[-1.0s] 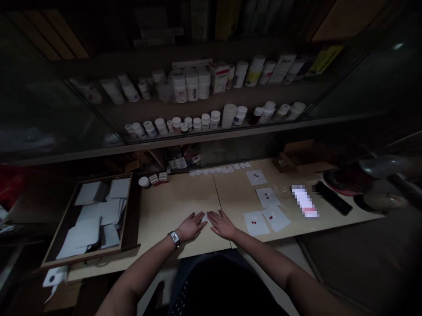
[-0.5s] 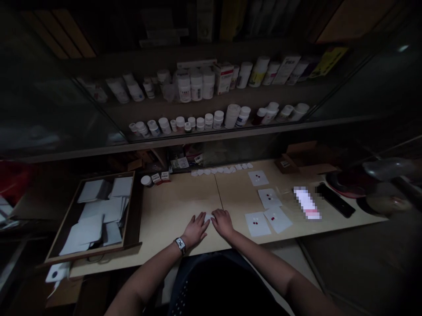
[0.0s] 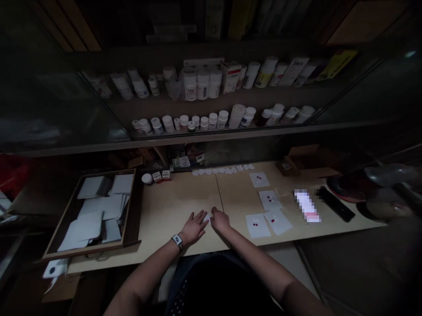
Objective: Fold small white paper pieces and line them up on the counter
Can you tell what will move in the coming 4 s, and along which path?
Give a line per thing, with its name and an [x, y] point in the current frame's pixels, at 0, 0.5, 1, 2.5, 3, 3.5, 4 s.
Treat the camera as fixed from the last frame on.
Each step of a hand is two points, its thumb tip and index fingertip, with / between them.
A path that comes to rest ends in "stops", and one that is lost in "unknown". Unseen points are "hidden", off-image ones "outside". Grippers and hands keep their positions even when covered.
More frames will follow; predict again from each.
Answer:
small folded white paper packet: [208, 217] [207, 217] [203, 216] [203, 213] stops
left hand: [204, 232]/[210, 221] [199, 230]/[207, 222] [198, 231]/[205, 220] [203, 216]/[204, 219] [200, 215]/[201, 210] stops
right hand: [212, 218]/[212, 213] [211, 220]/[208, 222] [207, 217]/[205, 218] [205, 216]/[205, 217] [205, 214]/[205, 216] [206, 212]/[206, 215] [207, 212]/[205, 212]

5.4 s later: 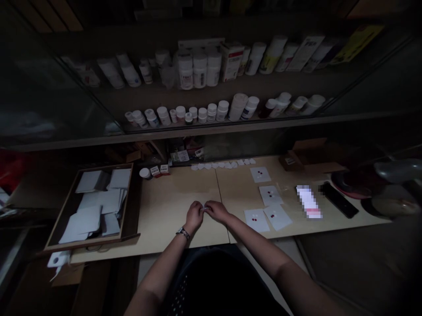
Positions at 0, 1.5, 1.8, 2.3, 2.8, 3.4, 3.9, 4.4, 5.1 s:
left hand: [203, 209]/[204, 210] [202, 209]/[203, 207] [203, 209]/[205, 209] [204, 208]/[205, 208] [204, 207]/[206, 209] [202, 205]/[203, 203] [201, 206]/[204, 201] [205, 218]/[206, 204] [202, 217]/[202, 204]

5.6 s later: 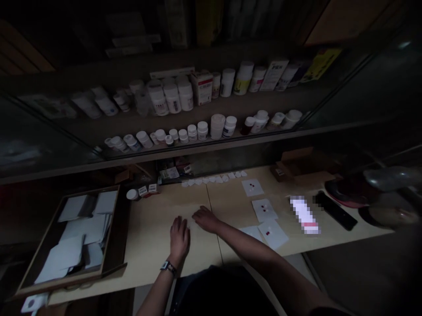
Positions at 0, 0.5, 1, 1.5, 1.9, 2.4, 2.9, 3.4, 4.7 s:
small folded white paper packet: [194, 218] [248, 174] stops
white paper square with red pills: [252, 187] [252, 187] [252, 187] [254, 187] [232, 197] [202, 216] [186, 232] stops
left hand: [186, 228]/[187, 220] [195, 228]/[195, 222] [196, 234]/[196, 229] [200, 236]/[201, 231] [193, 237]/[195, 232] [178, 245]/[182, 240] [180, 255]/[185, 243] [182, 253]/[186, 242] [182, 252]/[188, 241]
right hand: [197, 221]/[194, 220] [248, 175]/[249, 176] [253, 176]/[251, 175] [247, 199]/[247, 196] [227, 212]/[227, 209] [199, 237]/[199, 231] [191, 257]/[190, 247] [194, 247]/[192, 243] [189, 237]/[186, 230]

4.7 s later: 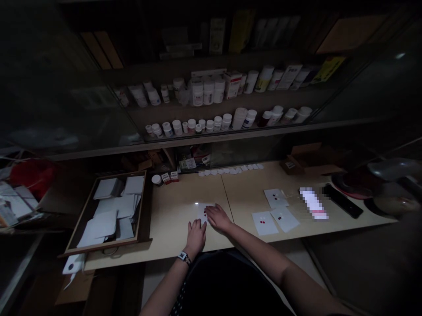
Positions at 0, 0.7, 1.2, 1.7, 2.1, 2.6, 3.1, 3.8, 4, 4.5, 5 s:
left hand: [202, 231]/[206, 223] [207, 223]/[207, 223] [203, 216]/[205, 218] [201, 210]/[203, 213] [202, 209]/[203, 209] [208, 223]/[208, 212] [211, 221]/[208, 210] [211, 225]/[209, 211] [210, 224]/[210, 212] [207, 224]/[210, 215] [209, 221]/[210, 210]
right hand: [209, 218]/[204, 213] [217, 221]/[212, 218] [213, 216]/[213, 216] [212, 209]/[211, 211] [211, 207]/[211, 208] [211, 207]/[211, 209] [212, 215]/[207, 210] [217, 224]/[212, 213] [216, 221]/[211, 214] stops

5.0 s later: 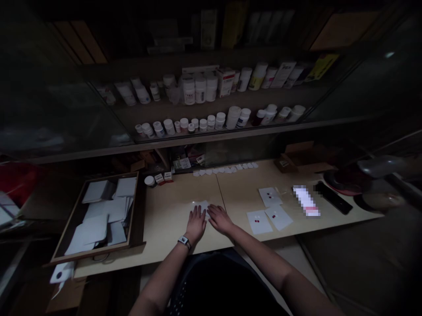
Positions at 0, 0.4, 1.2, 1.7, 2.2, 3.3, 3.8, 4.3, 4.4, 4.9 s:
left hand: [204, 221]/[205, 210] [203, 220]/[206, 211] [206, 222]/[206, 222] [205, 222]/[205, 223] [204, 219]/[205, 219] [204, 217]/[207, 215] [201, 213]/[203, 216] [202, 214]/[203, 217] [201, 213]/[202, 217] [201, 219]/[204, 211]
right hand: [210, 219]/[206, 211] [211, 219]/[204, 213] [211, 217]/[206, 215] [210, 217]/[205, 214] [212, 219]/[205, 214] [208, 214]/[204, 213] [205, 211]/[206, 211] stops

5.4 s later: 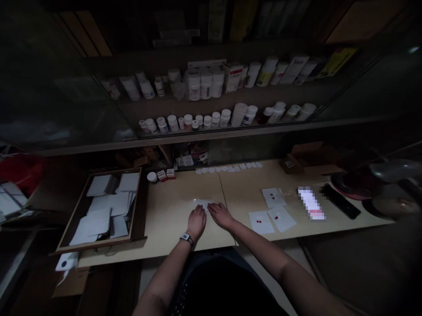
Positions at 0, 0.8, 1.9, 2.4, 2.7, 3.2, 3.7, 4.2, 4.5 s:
white paper square with red pills: [202, 205] [202, 205] [204, 211] [205, 215] [205, 217] [204, 216] stops
left hand: [205, 215]/[206, 211] [200, 209]/[197, 203] [199, 211]/[202, 211] [203, 220]/[205, 218] [203, 221]/[204, 218] [202, 221]/[204, 216] [201, 225]/[205, 218] [200, 225]/[204, 218] [199, 228]/[204, 217]
right hand: [211, 214]/[206, 209] [205, 207]/[204, 204] [207, 208]/[204, 209] [205, 213]/[204, 215] [204, 215]/[204, 216] [207, 218]/[202, 214] stops

